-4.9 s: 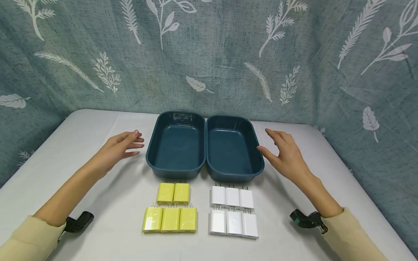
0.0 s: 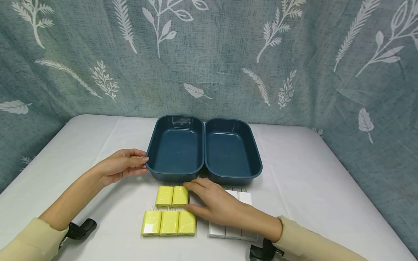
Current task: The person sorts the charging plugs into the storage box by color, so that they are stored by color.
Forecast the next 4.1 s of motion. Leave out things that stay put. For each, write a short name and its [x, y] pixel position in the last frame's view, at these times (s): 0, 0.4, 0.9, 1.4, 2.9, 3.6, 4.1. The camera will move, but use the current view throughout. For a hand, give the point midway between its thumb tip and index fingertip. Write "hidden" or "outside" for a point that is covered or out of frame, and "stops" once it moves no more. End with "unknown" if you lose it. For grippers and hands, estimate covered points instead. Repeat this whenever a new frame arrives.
yellow charging plug: [180, 196] [181, 198] [185, 202] [187, 201] [193, 197] [194, 180] [186, 164]
right hand: [190, 193] [189, 195] [193, 199] [196, 198] [203, 194] [203, 178] [196, 164]

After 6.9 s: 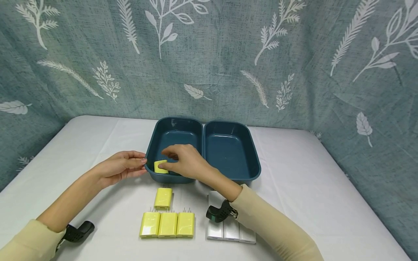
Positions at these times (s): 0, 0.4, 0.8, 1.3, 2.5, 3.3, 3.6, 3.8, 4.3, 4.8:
right hand: [167, 159] [172, 162] [172, 170] [175, 180] [172, 196] [172, 196] [172, 195] [173, 194] [173, 192] [175, 195]

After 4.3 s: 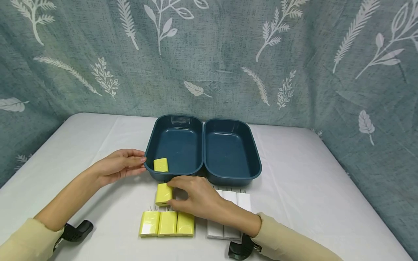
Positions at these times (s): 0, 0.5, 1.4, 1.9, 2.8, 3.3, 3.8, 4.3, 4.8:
yellow charging plug: [164, 194] [164, 198] [174, 168] [176, 159] [174, 162] [174, 163] [180, 163] stops
right hand: [173, 191] [174, 194] [184, 168] [187, 158] [182, 160] [181, 161] [179, 157] [180, 153] [190, 156]

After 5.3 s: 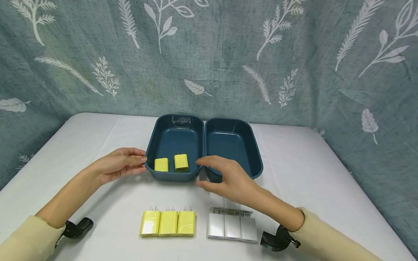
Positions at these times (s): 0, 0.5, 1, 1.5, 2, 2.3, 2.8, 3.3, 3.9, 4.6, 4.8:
yellow charging plug: [186, 223] [186, 223] [186, 223] [188, 223] [189, 221] [191, 213] [194, 183] [195, 166] [196, 155] stops
right hand: [202, 173] [203, 204] [194, 223] [196, 221] [198, 217] [200, 210] [204, 182] [204, 165] [205, 154] [202, 152] [202, 152]

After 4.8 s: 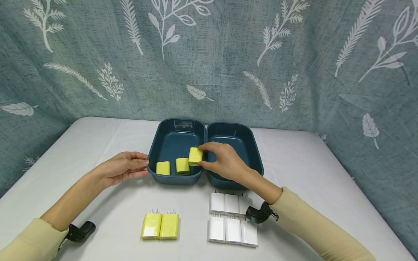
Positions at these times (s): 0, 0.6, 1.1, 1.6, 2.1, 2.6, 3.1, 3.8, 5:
yellow charging plug: [195, 157] [193, 167] stops
right hand: [203, 156] [204, 158] [206, 159] [204, 162] [199, 172] [188, 187] [179, 206] [174, 226] [178, 222]

